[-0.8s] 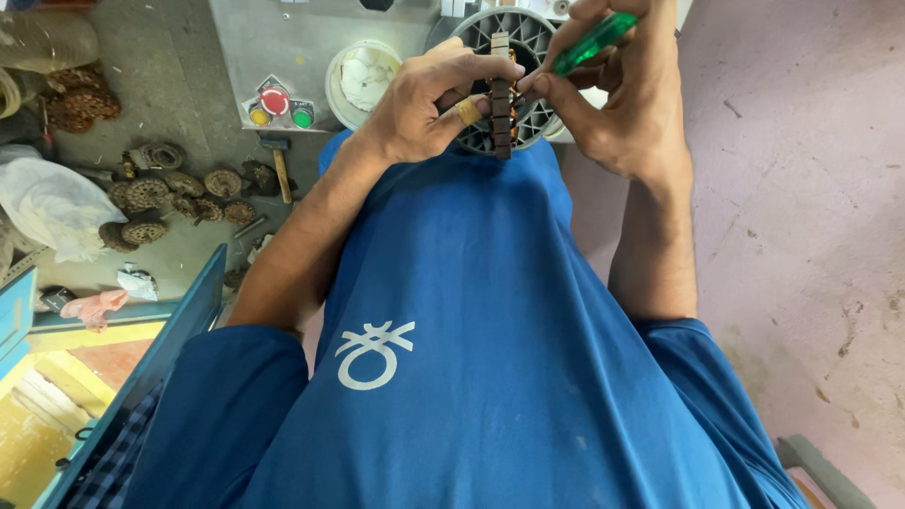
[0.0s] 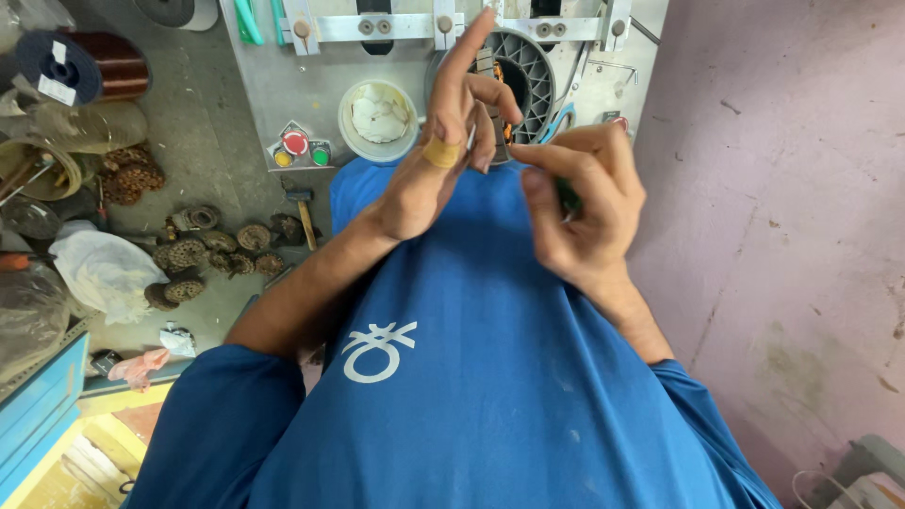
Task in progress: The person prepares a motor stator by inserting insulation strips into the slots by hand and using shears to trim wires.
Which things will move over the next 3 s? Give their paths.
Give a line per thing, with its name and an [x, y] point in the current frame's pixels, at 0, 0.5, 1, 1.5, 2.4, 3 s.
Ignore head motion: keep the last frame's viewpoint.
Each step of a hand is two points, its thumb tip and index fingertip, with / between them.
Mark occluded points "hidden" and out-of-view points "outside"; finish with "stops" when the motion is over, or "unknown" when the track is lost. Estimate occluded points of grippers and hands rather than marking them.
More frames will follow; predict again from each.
copper-wound motor stator with shaft: [493, 107] [505, 125] stops
green-handled screwdriver: [567, 195] [559, 210] [553, 223] [537, 230] [549, 207] [545, 223]
small white insulation strip: hidden hidden [512, 193] [494, 184] [503, 176] [501, 189]
left hand: [432, 134]/[471, 38] [455, 161]/[517, 104] [505, 197]/[501, 190] [487, 188]/[494, 177] [492, 175]/[495, 173] [495, 194]/[499, 180]
right hand: [532, 166]/[533, 144] [469, 196]/[488, 175] [513, 198]/[525, 193] [500, 195]/[509, 187] [501, 185]/[518, 176] [513, 185]/[517, 185]

